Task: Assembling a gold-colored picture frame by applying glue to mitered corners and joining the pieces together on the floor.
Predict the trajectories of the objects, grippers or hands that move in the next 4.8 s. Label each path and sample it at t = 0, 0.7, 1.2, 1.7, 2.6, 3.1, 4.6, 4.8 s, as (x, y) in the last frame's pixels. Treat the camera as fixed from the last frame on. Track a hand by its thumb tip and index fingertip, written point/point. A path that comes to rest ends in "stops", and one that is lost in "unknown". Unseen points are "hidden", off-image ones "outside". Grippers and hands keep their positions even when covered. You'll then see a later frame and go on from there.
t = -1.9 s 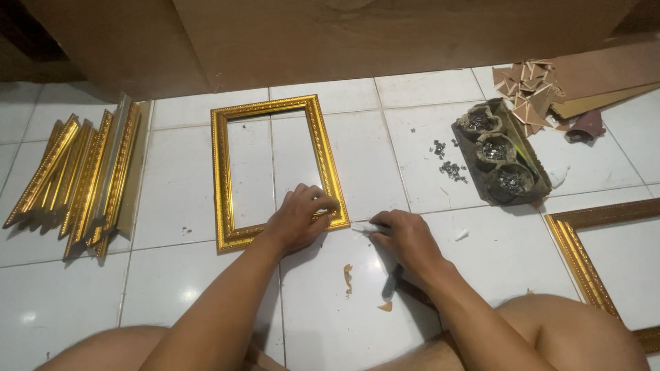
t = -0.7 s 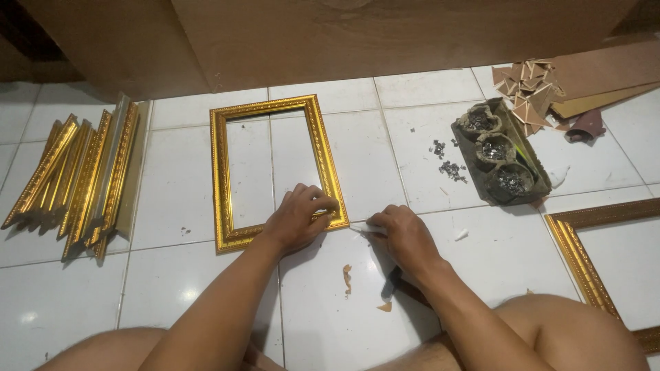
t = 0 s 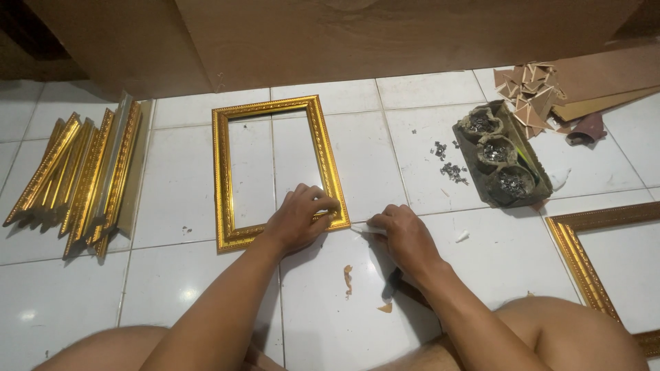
small gold picture frame: (277, 171) (278, 171) (278, 172) (279, 172) (273, 180) (272, 179) (299, 188) (312, 179)
small white glue bottle: (371, 229) (426, 190) stops
left hand: (331, 216)/(337, 213) (332, 216)/(336, 214) (331, 216)/(336, 213) (332, 216)/(336, 214) (326, 226)/(329, 222) (343, 234)/(343, 229) (287, 225)/(251, 239) (292, 215)/(246, 227)
right hand: (382, 230)/(373, 227) (423, 198)/(432, 183) (352, 236)/(365, 221) (360, 228)/(363, 202) (393, 204)/(376, 231) (390, 205)/(374, 232) (369, 219)/(359, 224) (364, 207)/(356, 213)

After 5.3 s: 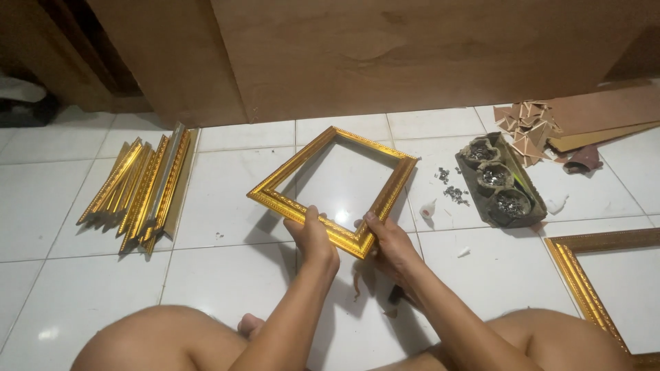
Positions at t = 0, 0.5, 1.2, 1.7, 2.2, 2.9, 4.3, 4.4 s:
small gold picture frame: (335, 190) (431, 105) (474, 127) (506, 180) (506, 216) (499, 242) (495, 245) (492, 244)
small white glue bottle: (428, 211) (428, 211) (428, 211) (428, 211) (418, 217) stops
left hand: (313, 212)/(290, 217) (367, 225)/(324, 179) (386, 227)/(374, 189) (384, 239)/(383, 205) (383, 235)/(386, 207) (385, 234)/(381, 210) stops
right hand: (366, 216)/(362, 220) (402, 197)/(404, 196) (384, 229)/(394, 205) (422, 220)/(431, 190) (413, 225)/(402, 216) (407, 222)/(404, 217) stops

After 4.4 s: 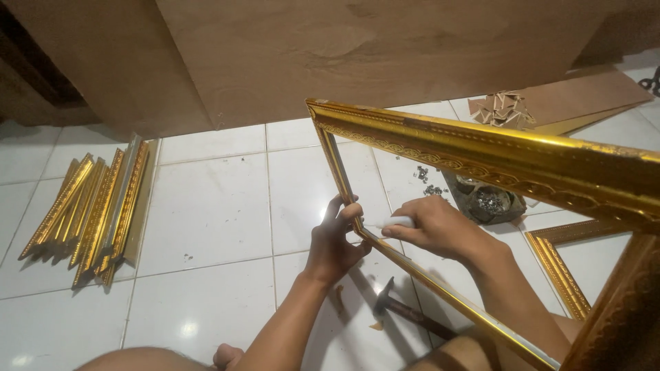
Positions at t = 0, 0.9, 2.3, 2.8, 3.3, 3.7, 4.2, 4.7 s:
small gold picture frame: (477, 247) (449, 144) (389, 154) (388, 156) (389, 155) (377, 157) (375, 154) (392, 142)
left hand: (367, 241)/(359, 216) (367, 232)/(347, 194) (367, 198)/(358, 200) (369, 200)/(359, 201) (368, 200)/(360, 203) (379, 196)/(368, 202) stops
right hand: (388, 228)/(387, 227) (383, 225)/(375, 210) (422, 182)/(410, 197) (420, 183)/(407, 198) (421, 183)/(407, 197) (422, 180)/(410, 195) (423, 177)/(411, 193) (430, 180)/(418, 198)

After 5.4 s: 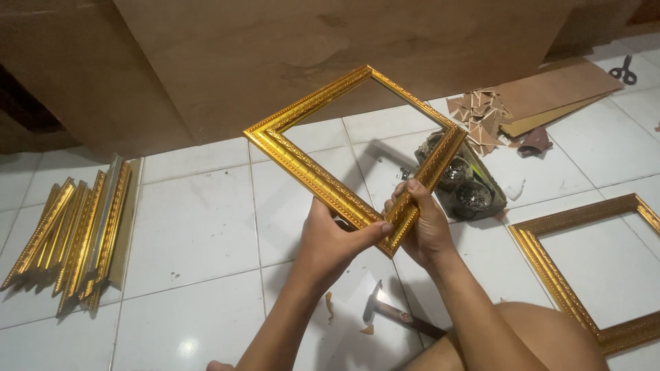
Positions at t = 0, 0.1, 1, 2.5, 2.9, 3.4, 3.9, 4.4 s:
small gold picture frame: (361, 150) (361, 151) (368, 149) (379, 131) (352, 143) (309, 148) (297, 155) (313, 124)
left hand: (385, 225)/(348, 203) (384, 232)/(344, 202) (381, 234)/(338, 203) (287, 183)/(320, 192) (255, 199)/(286, 180) (231, 188)/(267, 185) (262, 193)/(290, 182) (314, 207)/(324, 192)
right hand: (410, 177)/(398, 193) (410, 178)/(398, 193) (403, 181)/(395, 197) (386, 198)/(368, 208) (428, 176)/(401, 173) (385, 196)/(360, 198) (395, 192)/(378, 194) (386, 204)/(368, 195)

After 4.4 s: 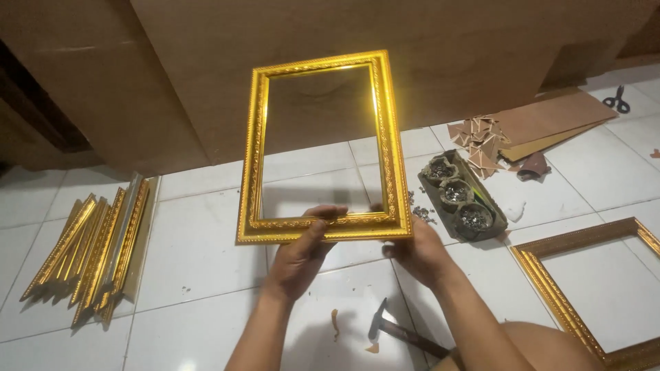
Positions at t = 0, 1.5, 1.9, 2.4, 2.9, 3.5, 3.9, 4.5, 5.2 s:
small gold picture frame: (322, 146) (412, 110) (417, 109) (435, 103) (439, 109) (446, 136) (436, 191) (428, 205) (441, 253)
small white glue bottle: hidden hidden hidden hidden hidden hidden (401, 238) (383, 227) (376, 243)
left hand: (322, 222)/(331, 209) (353, 227)/(301, 191) (357, 226)/(305, 187) (357, 228)/(299, 189) (340, 223)/(345, 180) (344, 212)/(311, 188) (330, 222)/(306, 197) (335, 231)/(317, 208) (339, 232)/(325, 205)
right hand: (389, 221)/(372, 212) (399, 211)/(393, 207) (396, 216)/(390, 212) (388, 224)/(383, 219) (392, 218)/(388, 211) (372, 244)/(373, 226) (395, 241)/(404, 222) (377, 234)/(372, 225) (371, 251)/(365, 241)

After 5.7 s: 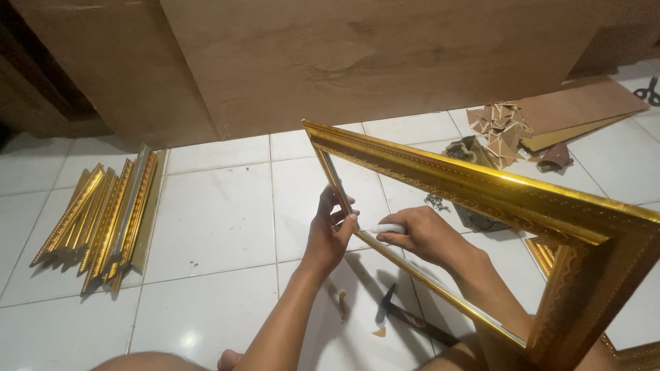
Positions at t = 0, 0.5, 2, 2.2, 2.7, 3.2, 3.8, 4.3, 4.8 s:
small gold picture frame: (461, 244) (461, 244) (403, 117) (400, 113) (389, 118) (364, 122) stops
left hand: (354, 215)/(339, 186) (356, 214)/(340, 186) (353, 192)/(335, 193) (350, 193)/(334, 193) (354, 195)/(337, 199) (346, 198)/(325, 208) stops
right hand: (383, 238)/(377, 227) (384, 238)/(379, 230) (393, 206)/(392, 239) (393, 206)/(387, 235) (381, 197)/(374, 223) (375, 197)/(373, 217) (379, 201)/(377, 221) (374, 196)/(375, 220) (375, 198)/(366, 218)

